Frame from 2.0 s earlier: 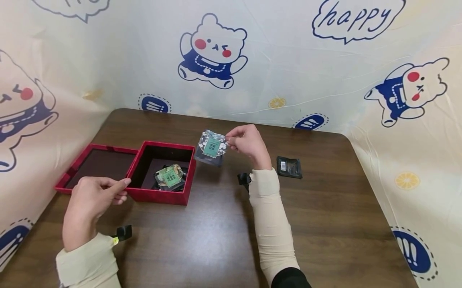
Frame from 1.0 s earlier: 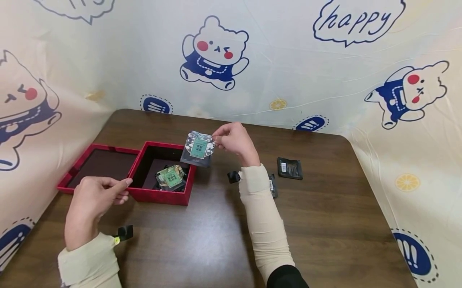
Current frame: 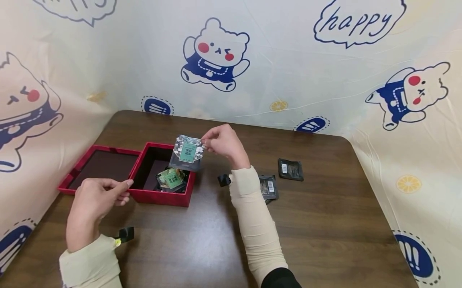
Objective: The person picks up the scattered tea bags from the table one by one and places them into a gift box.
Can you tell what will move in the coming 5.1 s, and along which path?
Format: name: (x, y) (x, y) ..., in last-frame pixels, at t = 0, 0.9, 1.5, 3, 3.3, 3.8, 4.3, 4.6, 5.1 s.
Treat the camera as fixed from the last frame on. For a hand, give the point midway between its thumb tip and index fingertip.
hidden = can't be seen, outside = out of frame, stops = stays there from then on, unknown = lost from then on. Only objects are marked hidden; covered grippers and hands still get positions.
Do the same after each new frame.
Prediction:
patterned tea bag with green label: (187, 153) (174, 160) (174, 165) (176, 178) stops
right hand: (196, 142) (181, 148) (176, 155) (195, 150) (205, 152) (219, 154) (235, 157) (244, 159) (256, 164)

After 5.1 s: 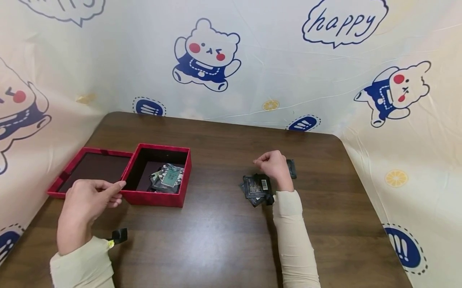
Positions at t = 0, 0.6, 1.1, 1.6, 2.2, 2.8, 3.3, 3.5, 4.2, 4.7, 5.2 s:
black tea bag with barcode: (257, 186) (257, 186) (257, 186) (256, 187) (255, 175) (245, 165) (231, 162) (226, 160) (201, 152) (177, 154) (167, 164)
right hand: (249, 163) (259, 168) (260, 173) (261, 176) (262, 164) (253, 157) (239, 152) (233, 150) (209, 141) (184, 140) (170, 149)

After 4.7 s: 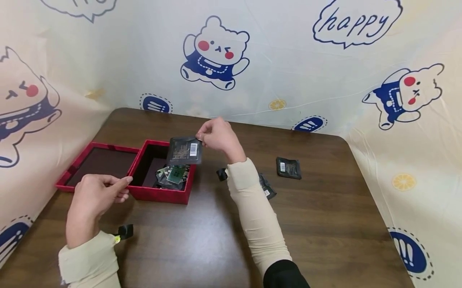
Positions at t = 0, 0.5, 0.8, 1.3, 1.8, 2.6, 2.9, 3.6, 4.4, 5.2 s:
black tea bag with barcode: (185, 151) (174, 161) (175, 164) (174, 170) (175, 174) stops
right hand: (191, 138) (177, 146) (175, 150) (172, 154) (174, 150) (196, 146) (207, 147) (231, 155) (249, 166) (254, 175)

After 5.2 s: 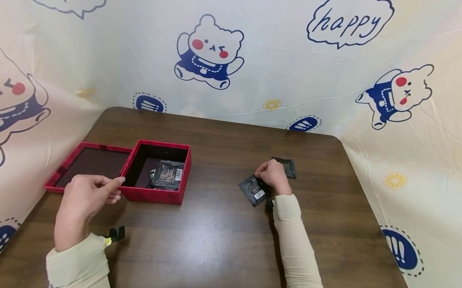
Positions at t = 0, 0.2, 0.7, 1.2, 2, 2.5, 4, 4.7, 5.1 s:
black tea bag with barcode: (254, 190) (254, 189) (252, 182) (245, 169) (227, 158) (215, 155) (166, 166) (167, 170) (166, 176)
right hand: (249, 175) (252, 174) (253, 168) (249, 157) (233, 145) (219, 141) (169, 150) (170, 156) (167, 155)

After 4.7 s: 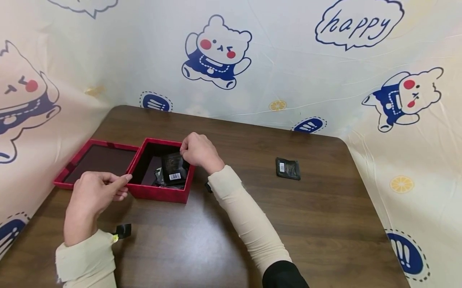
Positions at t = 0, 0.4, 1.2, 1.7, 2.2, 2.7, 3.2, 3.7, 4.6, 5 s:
right hand: (176, 155) (174, 154) (203, 146) (223, 147) (243, 149) (258, 152) (270, 155) (281, 157) (292, 162) (292, 163)

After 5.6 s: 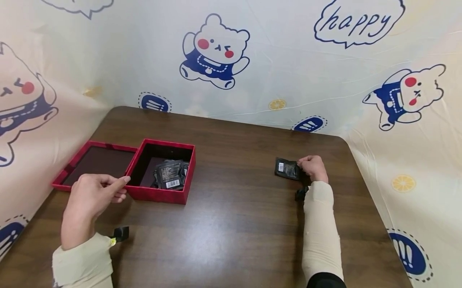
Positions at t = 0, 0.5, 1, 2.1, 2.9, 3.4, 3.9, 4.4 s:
black tea bag with barcode: (287, 169) (287, 164) (286, 150) (245, 144) (202, 144) (175, 150) (168, 164) (170, 168)
right hand: (292, 164) (294, 158) (294, 146) (253, 137) (211, 134) (184, 137) (172, 149) (172, 151)

